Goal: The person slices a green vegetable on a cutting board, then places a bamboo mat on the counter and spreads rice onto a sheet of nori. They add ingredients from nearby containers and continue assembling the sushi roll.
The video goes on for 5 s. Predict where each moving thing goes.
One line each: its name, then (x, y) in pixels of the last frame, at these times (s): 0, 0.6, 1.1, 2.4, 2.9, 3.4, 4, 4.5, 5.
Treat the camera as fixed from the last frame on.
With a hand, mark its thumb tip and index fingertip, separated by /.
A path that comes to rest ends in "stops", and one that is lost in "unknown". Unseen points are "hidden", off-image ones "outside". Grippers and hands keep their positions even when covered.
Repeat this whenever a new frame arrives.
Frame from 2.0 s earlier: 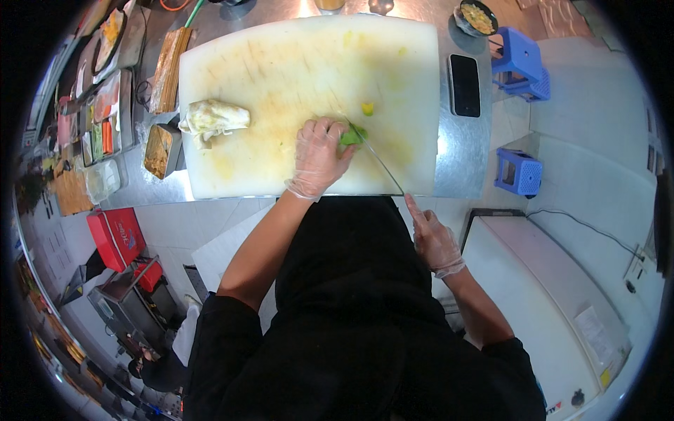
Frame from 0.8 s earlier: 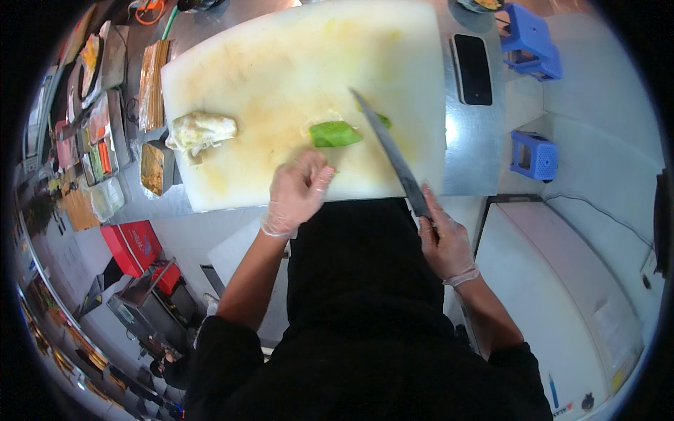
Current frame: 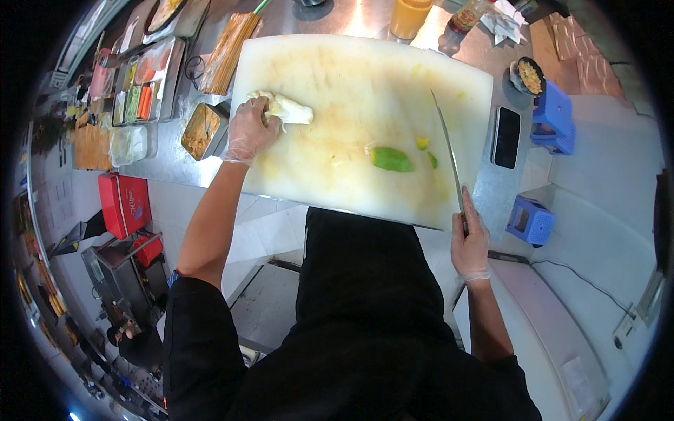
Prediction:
long kitchen knife: (454, 164) (457, 176) (459, 163) (426, 208) (426, 206) (429, 216) (427, 209) (430, 219) (424, 207)
left hand: (271, 120)/(267, 107) (282, 102)/(277, 93) (340, 175)/(277, 88) (392, 173)/(396, 163) stops
right hand: (460, 218)/(465, 187) (464, 223)/(469, 189) (466, 211)/(469, 179) (449, 258)/(439, 224) (449, 255)/(440, 220) (455, 268)/(448, 236) (449, 257)/(439, 225) (455, 273)/(448, 241) (445, 256)/(437, 223)

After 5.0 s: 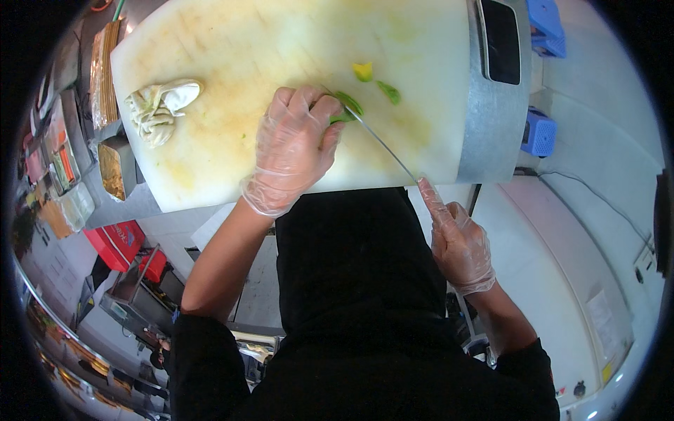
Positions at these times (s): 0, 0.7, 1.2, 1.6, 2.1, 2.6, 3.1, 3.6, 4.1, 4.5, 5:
long kitchen knife: (397, 159) (420, 184) (396, 159) (416, 179) (391, 156) (418, 183) (389, 157) (411, 180) (385, 156) (414, 186) (380, 155)
right hand: (441, 220)/(420, 182) (463, 251)/(450, 214) (441, 221)/(421, 181) (458, 246)/(445, 207) (434, 224)/(416, 182) (457, 250)/(445, 211) (431, 223)/(413, 183) (451, 251)/(440, 213) (429, 222)/(411, 182) (450, 256)/(439, 219) (423, 224)/(407, 182)

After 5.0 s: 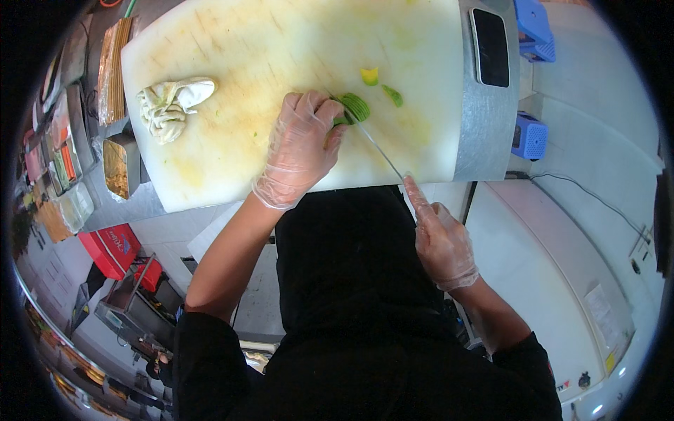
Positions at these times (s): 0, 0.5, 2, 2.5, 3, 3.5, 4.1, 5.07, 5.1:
long kitchen knife: (383, 155) (403, 171) (380, 155) (404, 185) (378, 157) (405, 184) (376, 155) stops
right hand: (424, 220)/(409, 180) (441, 241)/(429, 202) (419, 219)/(403, 179) (440, 251)/(429, 215) (416, 222)/(402, 182) (441, 251)/(430, 213) (414, 220)/(399, 179) stops

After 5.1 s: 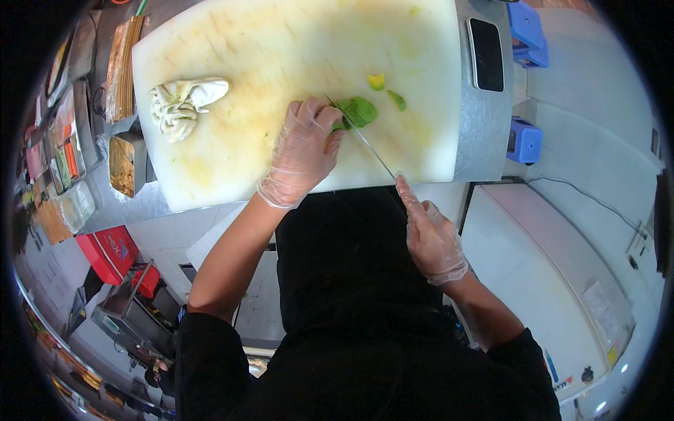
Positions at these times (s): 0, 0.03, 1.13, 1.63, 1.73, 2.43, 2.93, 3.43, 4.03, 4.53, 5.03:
long kitchen knife: (378, 157) (378, 157) (380, 160) (382, 159) (375, 153) (397, 183) (373, 153) (388, 172) (374, 157) (399, 186) (372, 155)
right hand: (415, 217)/(399, 178) (415, 217)/(399, 178) (418, 219)/(404, 181) (416, 222)/(405, 184) (409, 216)/(397, 177) (434, 247)/(425, 211) (408, 216)/(395, 176) (423, 232)/(410, 197) (409, 219)/(397, 178) (435, 246)/(425, 213) (408, 216)/(395, 178)

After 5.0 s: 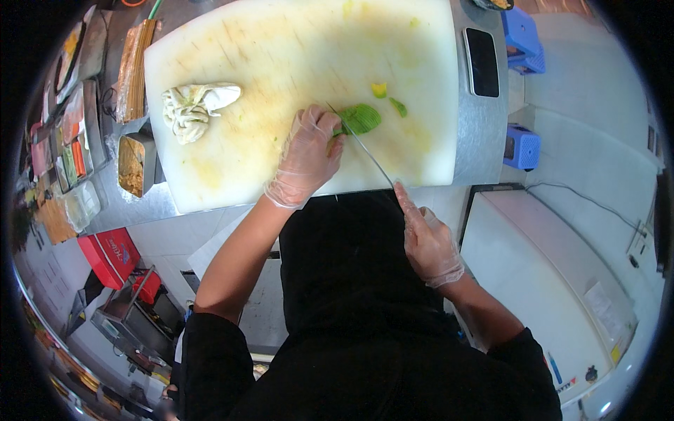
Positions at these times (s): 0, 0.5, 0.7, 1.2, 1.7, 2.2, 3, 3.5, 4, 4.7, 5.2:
long kitchen knife: (376, 163) (388, 183) (403, 189) (373, 162) (395, 191) (374, 164) (399, 195) (374, 171) (398, 190) (372, 168) (390, 181)
right hand: (411, 222)/(398, 185) (423, 239)/(413, 207) (436, 249)/(427, 216) (407, 222)/(394, 181) (432, 249)/(421, 216) (408, 225)/(396, 183) (435, 259)/(425, 222) (407, 229)/(399, 190) (435, 255)/(425, 218) (405, 231)/(394, 192) (421, 243)/(414, 207)

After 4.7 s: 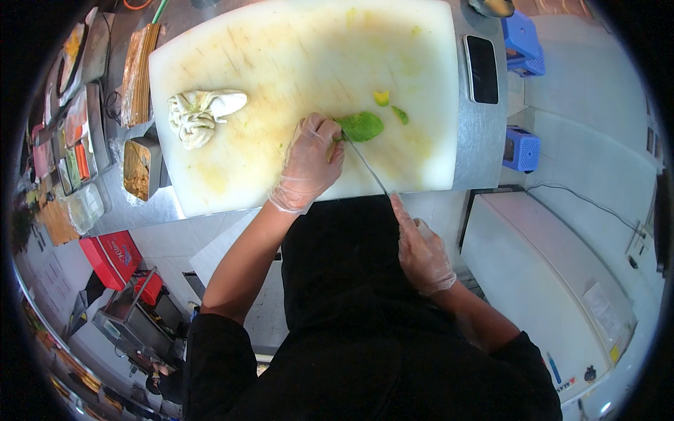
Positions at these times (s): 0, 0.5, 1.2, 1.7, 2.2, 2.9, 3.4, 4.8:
long kitchen knife: (374, 174) (391, 186) (369, 172) (380, 186) (368, 174) (382, 192) (366, 175) (440, 137)
left hand: (336, 145)/(338, 133) (336, 143)/(334, 133) (333, 144)/(333, 132) (335, 144)/(334, 135) (333, 145)/(334, 134) (335, 145)/(333, 136) (332, 145)/(331, 134) (307, 132)/(304, 120)
right hand: (406, 234)/(395, 196) (422, 246)/(415, 211) (402, 234)/(392, 193) (415, 246)/(405, 210) (398, 234)/(391, 195) (416, 251)/(407, 216) (396, 234)/(387, 193) (454, 194)/(455, 163)

